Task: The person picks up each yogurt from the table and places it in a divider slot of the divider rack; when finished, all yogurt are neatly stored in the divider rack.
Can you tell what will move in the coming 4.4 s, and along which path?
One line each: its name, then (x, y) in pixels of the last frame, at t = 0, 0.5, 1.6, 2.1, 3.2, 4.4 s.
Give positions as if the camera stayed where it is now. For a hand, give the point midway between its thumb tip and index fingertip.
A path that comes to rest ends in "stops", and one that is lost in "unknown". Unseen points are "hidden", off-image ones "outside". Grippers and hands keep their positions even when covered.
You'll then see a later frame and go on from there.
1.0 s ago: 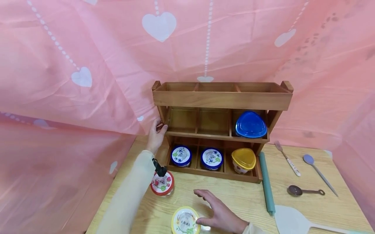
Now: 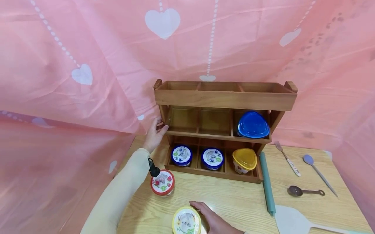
yogurt cup with yellow-rimmed white lid: (186, 222) (186, 222) (185, 223) (192, 205) (213, 144) (216, 125)
right hand: (198, 219) (195, 220) (194, 221) (200, 203) (223, 145) (225, 125)

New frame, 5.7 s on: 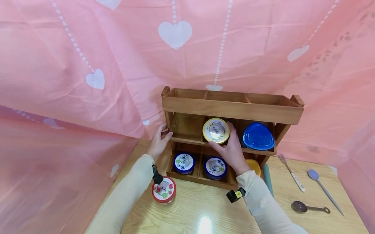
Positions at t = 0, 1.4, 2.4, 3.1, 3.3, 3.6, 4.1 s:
right hand: (225, 132) (205, 153) (180, 189) (173, 189) stops

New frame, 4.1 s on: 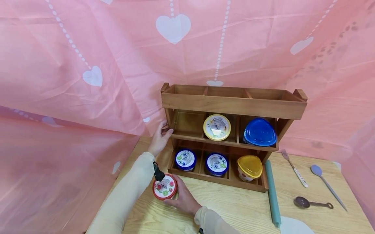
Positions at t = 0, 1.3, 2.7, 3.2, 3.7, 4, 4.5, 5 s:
yogurt cup with red-rimmed white lid: (165, 187) (183, 185) (187, 128) (183, 124) stops
right hand: (173, 186) (192, 186) (197, 130) (192, 125) (190, 125) (191, 125) stops

